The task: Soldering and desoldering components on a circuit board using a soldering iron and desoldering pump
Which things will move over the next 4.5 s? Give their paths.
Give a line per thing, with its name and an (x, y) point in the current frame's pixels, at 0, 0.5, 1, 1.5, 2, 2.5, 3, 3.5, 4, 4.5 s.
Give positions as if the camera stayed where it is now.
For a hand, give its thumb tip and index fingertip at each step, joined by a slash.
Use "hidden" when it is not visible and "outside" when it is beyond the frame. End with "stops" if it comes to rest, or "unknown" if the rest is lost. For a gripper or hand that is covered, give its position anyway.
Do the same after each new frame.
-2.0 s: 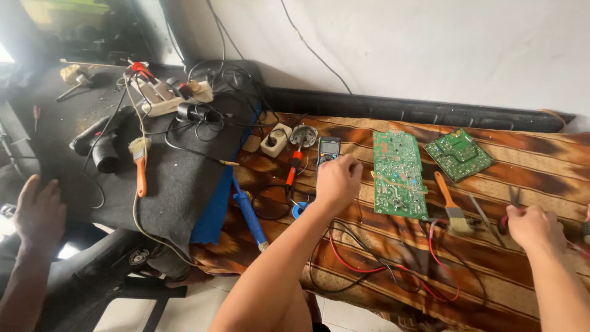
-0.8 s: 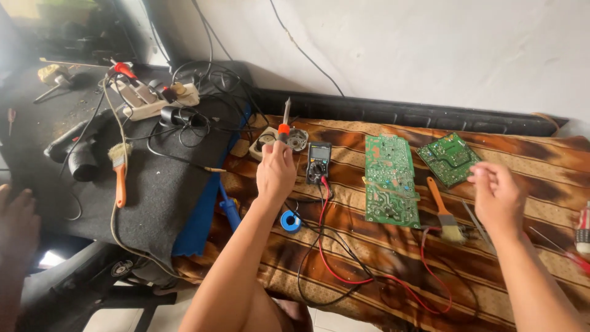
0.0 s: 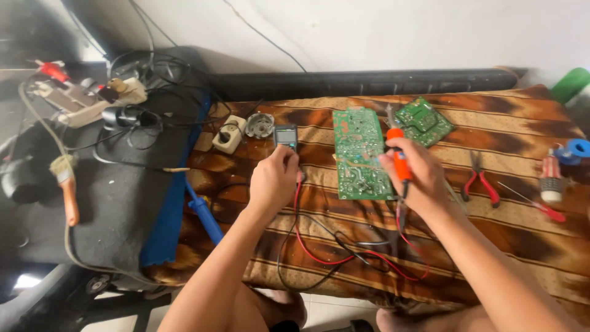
orange and black soldering iron: (396, 148) (396, 144) (413, 146) (405, 158) (404, 162) (402, 165) stops
blue spool of solder wire: (265, 209) (268, 204) (271, 199) (312, 178) (323, 185) stops
left hand: (296, 159)/(294, 159) (280, 198)/(277, 201) (264, 177)/(262, 180) (315, 156)/(316, 157) (325, 162)/(327, 164) (325, 163)/(328, 165) stops
right hand: (379, 159)/(385, 144) (390, 150)/(387, 141) (409, 145)/(401, 137) (418, 149)/(406, 152) (415, 155)/(402, 156) (412, 157)/(399, 159) stops

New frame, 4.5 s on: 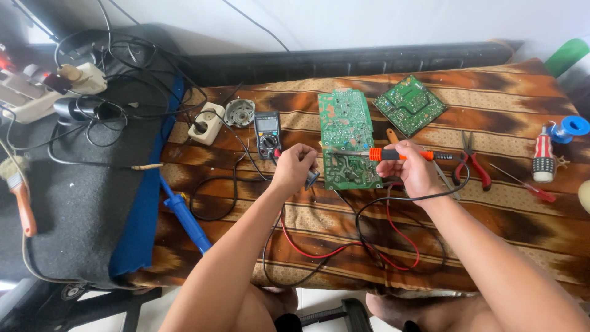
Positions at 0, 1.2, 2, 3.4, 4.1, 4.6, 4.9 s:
orange and black soldering iron: (390, 154) (390, 152) (391, 151) (397, 146) (396, 143) stops
blue spool of solder wire: (311, 178) (314, 174) (314, 173) (296, 203) stops
left hand: (314, 154)/(316, 155) (316, 150)/(318, 151) (317, 149)/(319, 150) (318, 157)/(314, 148) (321, 149)/(318, 139) stops
right hand: (398, 145)/(385, 148) (399, 144)/(385, 145) (402, 143)/(387, 144) (408, 137)/(394, 138) (407, 133)/(392, 134) (404, 133)/(390, 135) (403, 134)/(389, 135)

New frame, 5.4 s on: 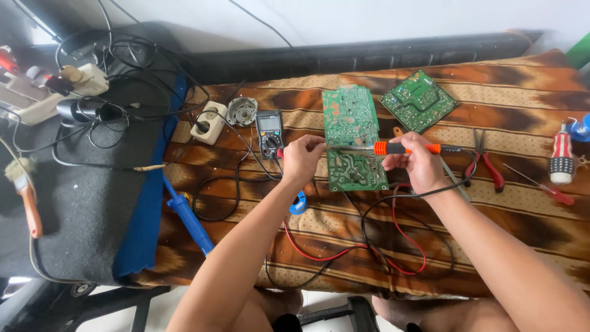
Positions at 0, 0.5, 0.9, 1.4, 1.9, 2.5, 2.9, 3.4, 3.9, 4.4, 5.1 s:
orange and black soldering iron: (395, 148) (395, 149) (394, 149) (394, 149) (395, 147) (393, 137) (367, 152) (358, 157) (355, 160) (354, 156) (351, 157)
left hand: (324, 147)/(324, 141) (325, 147)/(325, 142) (325, 148)/(325, 144) (326, 148)/(325, 145) (326, 148)/(326, 144) (328, 148)/(327, 144) (326, 148)/(325, 145) (325, 147)/(325, 144) (328, 147)/(324, 149) (326, 150)/(326, 153) (327, 150)/(325, 154)
right hand: (404, 139)/(390, 140) (405, 139)/(391, 140) (404, 139)/(391, 139) (403, 140)/(390, 142) (405, 138)/(391, 139) (379, 146)/(378, 130) (355, 173)/(354, 145) (345, 196)/(345, 152) (342, 202)/(340, 154) (346, 193)/(342, 152) (346, 195)/(340, 152)

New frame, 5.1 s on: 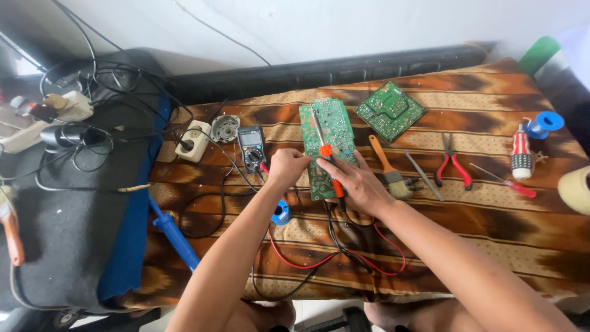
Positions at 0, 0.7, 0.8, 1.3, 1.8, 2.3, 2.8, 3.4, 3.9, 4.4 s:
orange and black soldering iron: (330, 164) (342, 168) (355, 165) (373, 157) stops
left hand: (309, 160)/(307, 163) (311, 174)/(292, 169) (315, 220)/(291, 187) (295, 195)/(291, 193) (300, 169)/(292, 170) (306, 172)/(297, 172) stops
right hand: (328, 201)/(319, 160) (332, 196)/(330, 164) (344, 175)/(341, 158) (374, 154)/(363, 141) (385, 144)/(368, 144) (383, 142)/(365, 144) stops

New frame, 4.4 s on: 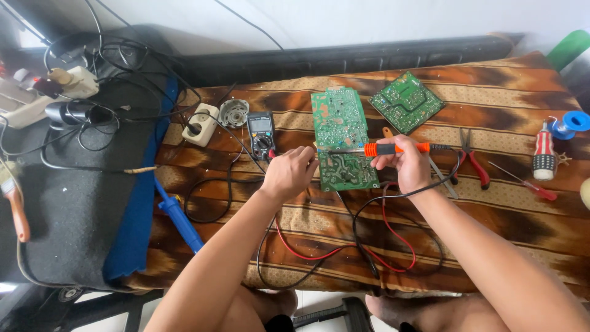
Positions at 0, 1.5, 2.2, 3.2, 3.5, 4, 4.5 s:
left hand: (318, 164)/(309, 162) (314, 146)/(312, 144) (315, 148)/(312, 147) (307, 150)/(303, 149) (302, 170)/(296, 169) (312, 155)/(311, 156) (316, 153)/(314, 155)
right hand: (398, 138)/(377, 139) (398, 136)/(378, 135) (398, 138)/(377, 139) (405, 134)/(382, 134) (404, 130)/(380, 129) (409, 132)/(386, 130) (404, 136)/(384, 132)

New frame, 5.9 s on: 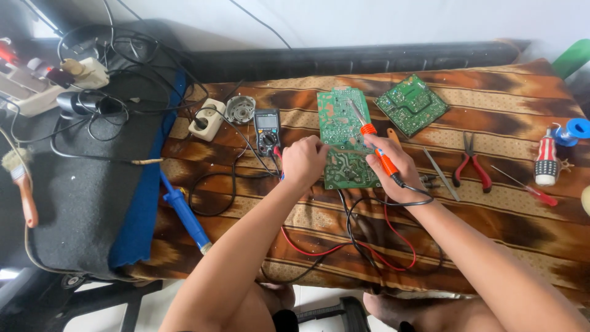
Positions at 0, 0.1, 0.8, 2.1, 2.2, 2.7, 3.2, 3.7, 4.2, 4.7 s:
orange and black soldering iron: (375, 143) (375, 145) (387, 154) stops
right hand: (368, 156)/(365, 137) (371, 157)/(368, 138) (399, 147)/(380, 143) (399, 151)/(380, 146) (399, 150)/(380, 146) (400, 150)/(380, 147) (400, 150)/(380, 146) (403, 149)/(381, 145) (398, 149)/(378, 143) (397, 149)/(378, 145)

